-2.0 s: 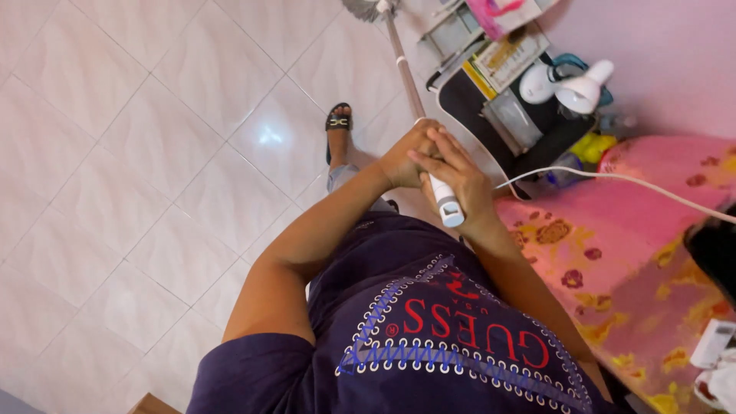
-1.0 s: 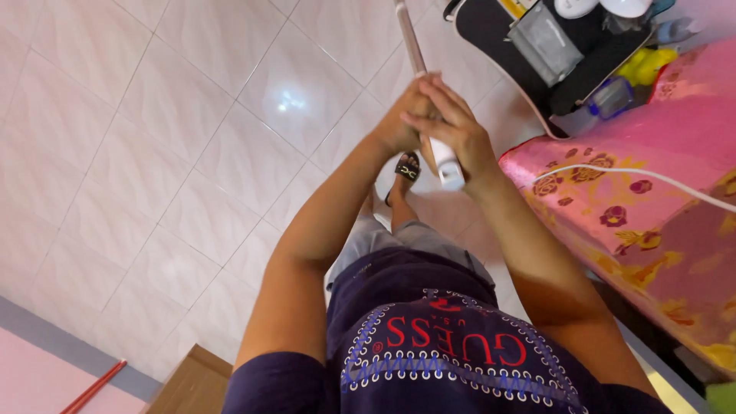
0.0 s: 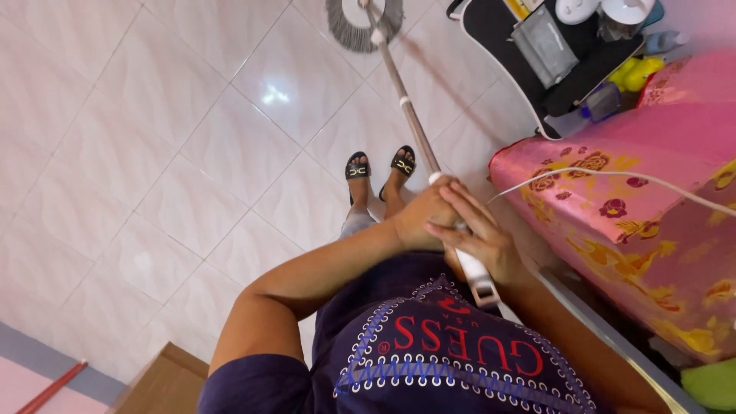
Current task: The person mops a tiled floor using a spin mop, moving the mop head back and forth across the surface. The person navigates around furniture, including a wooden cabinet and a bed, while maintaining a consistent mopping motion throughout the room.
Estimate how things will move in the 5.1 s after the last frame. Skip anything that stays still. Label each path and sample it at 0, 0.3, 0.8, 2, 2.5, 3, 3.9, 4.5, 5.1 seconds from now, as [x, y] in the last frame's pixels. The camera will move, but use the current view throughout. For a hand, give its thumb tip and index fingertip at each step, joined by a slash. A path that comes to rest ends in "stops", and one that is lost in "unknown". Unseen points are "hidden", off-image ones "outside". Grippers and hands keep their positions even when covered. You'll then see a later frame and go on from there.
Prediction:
spin mop with grey head: [406, 103] [397, 50] [395, 81] [346, 84] [407, 234] [398, 247] [360, 224] [395, 264] [281, 179]
left hand: [480, 208]/[477, 203] [442, 100]/[440, 98] [454, 185]/[454, 178] [411, 141]/[403, 142] [499, 291]/[493, 273] [488, 293]/[484, 278] [444, 263]/[443, 247] [479, 290]/[475, 274] [359, 182]/[357, 178]
right hand: [442, 237]/[427, 232] [411, 125]/[393, 119] [440, 204]/[423, 197] [376, 169]/[358, 162] [489, 339]/[466, 340] [474, 345]/[454, 349] [439, 307]/[418, 313] [479, 349]/[459, 356] [341, 229]/[317, 236]

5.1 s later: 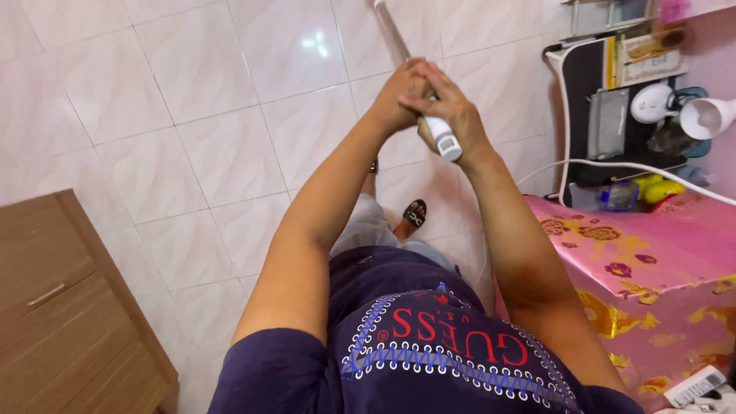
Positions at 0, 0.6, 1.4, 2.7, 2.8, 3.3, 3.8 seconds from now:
spin mop with grey head: [390, 29] [371, 83] [387, 179] [307, 165] [311, 197] [294, 194] [191, 63]
left hand: [443, 97]/[444, 92] [423, 172]/[427, 157] [451, 235]/[459, 209] [380, 231]/[385, 212] [386, 255]/[388, 231] [376, 239]/[380, 218] [273, 121]/[274, 103]
right hand: [419, 116]/[401, 101] [408, 195]/[388, 185] [437, 286]/[417, 282] [350, 281]/[325, 276] [353, 316]/[327, 311] [336, 301]/[309, 297] [230, 155]/[189, 143]

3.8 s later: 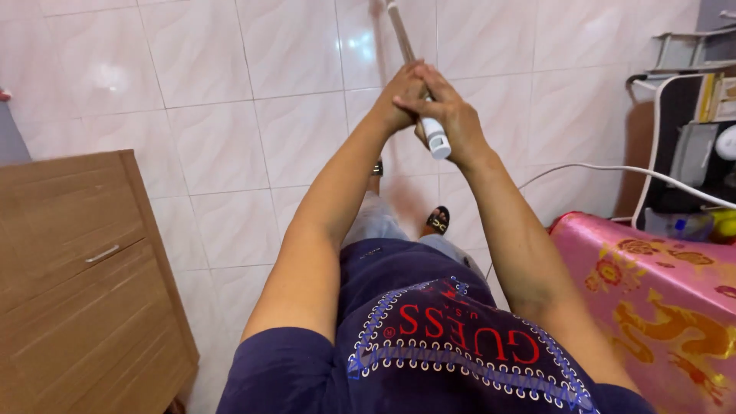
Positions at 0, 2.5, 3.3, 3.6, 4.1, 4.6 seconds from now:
spin mop with grey head: [400, 30] [305, 138] [307, 234] [274, 169] [245, 34] [241, 181]
left hand: [441, 101]/[443, 84] [365, 242]/[344, 232] [371, 276]/[364, 271] [349, 228]/[338, 226] [319, 112]/[318, 120] [320, 242]/[313, 243]
right hand: [421, 124]/[397, 106] outside [308, 371]/[319, 362] [264, 305]/[275, 298] [226, 149]/[233, 151] [239, 323]/[240, 318]

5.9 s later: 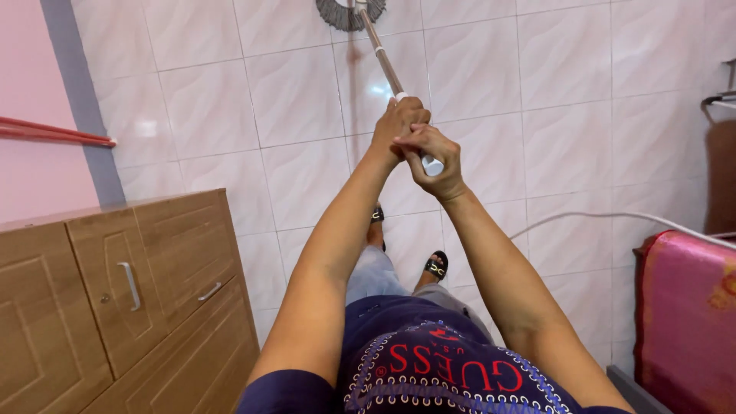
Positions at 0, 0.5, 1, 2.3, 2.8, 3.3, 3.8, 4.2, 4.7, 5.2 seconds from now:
spin mop with grey head: [382, 54] [383, 173] [398, 257] [293, 147] [316, 264] [258, 159] [197, 59] [204, 149] [234, 234] [147, 118]
left hand: [425, 126]/[423, 131] [427, 228]/[421, 230] [452, 294]/[452, 294] [354, 208]/[351, 211] [387, 308]/[384, 310] [334, 199]/[342, 211] [275, 122]/[287, 127] [279, 198]/[294, 207] [334, 271]/[329, 279] [263, 167]/[260, 175]
right hand: [401, 144]/[394, 141] [406, 295]/[398, 297] [444, 397]/[435, 394] [310, 268]/[302, 271] [353, 402]/[348, 396] [291, 264]/[286, 271] [207, 157]/[200, 159] [237, 262]/[230, 266] [275, 361]/[278, 364] [182, 217]/[180, 222]

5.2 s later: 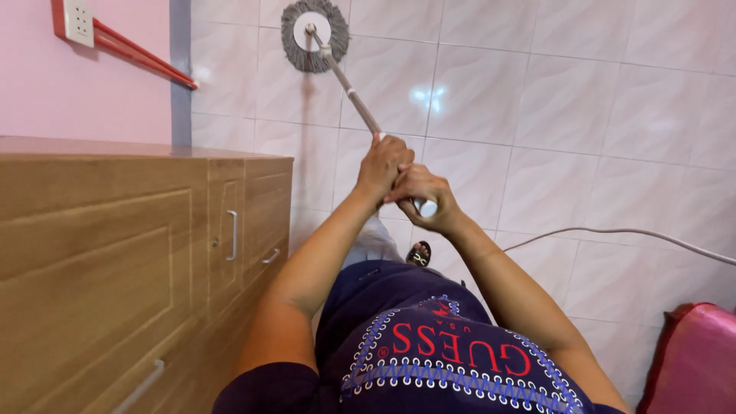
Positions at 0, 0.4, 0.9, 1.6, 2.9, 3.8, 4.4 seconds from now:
spin mop with grey head: [351, 92] [329, 51] [406, 158] [332, 66] [419, 75] [264, 79] [436, 112]
left hand: [414, 161]/[405, 167] [388, 118]/[382, 122] [496, 207]/[483, 214] [413, 104]/[416, 119] [509, 66]/[509, 77] [347, 78]/[351, 89] [529, 86]/[523, 100]
right hand: [389, 198]/[385, 203] [363, 148]/[356, 151] [514, 272]/[504, 275] [422, 146]/[418, 151] [593, 77]/[587, 85] [351, 82]/[356, 87] [606, 123]/[608, 133]

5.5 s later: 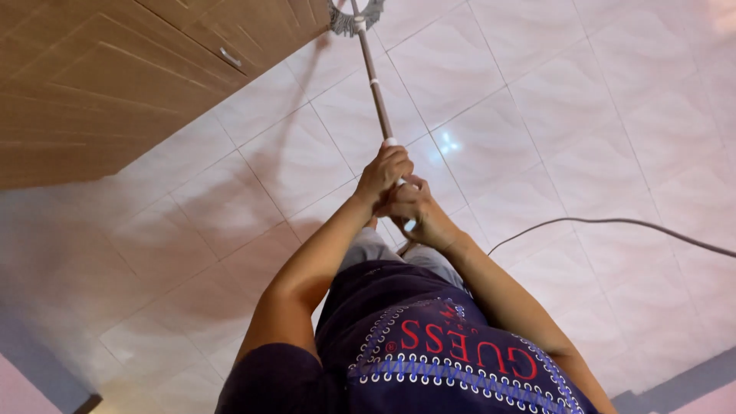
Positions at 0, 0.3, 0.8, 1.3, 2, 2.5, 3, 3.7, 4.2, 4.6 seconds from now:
spin mop with grey head: [375, 83] [392, 133] [194, 342] [103, 288] [90, 336] [99, 258] [171, 160] outside [193, 195] [226, 187]
left hand: [418, 176]/[403, 176] [413, 215]/[401, 215] [247, 380]/[243, 382] [157, 328]/[149, 330] [114, 376]/[111, 373] [104, 307]/[103, 303] [171, 216]/[169, 213] outside/[4, 354] [189, 241]/[197, 259] [219, 233]/[219, 237]
right hand: [385, 213]/[374, 216] [379, 278]/[375, 273] outside [41, 403]/[25, 403] outside outside [65, 223]/[57, 218] outside [78, 256]/[66, 249] [122, 238]/[105, 230]

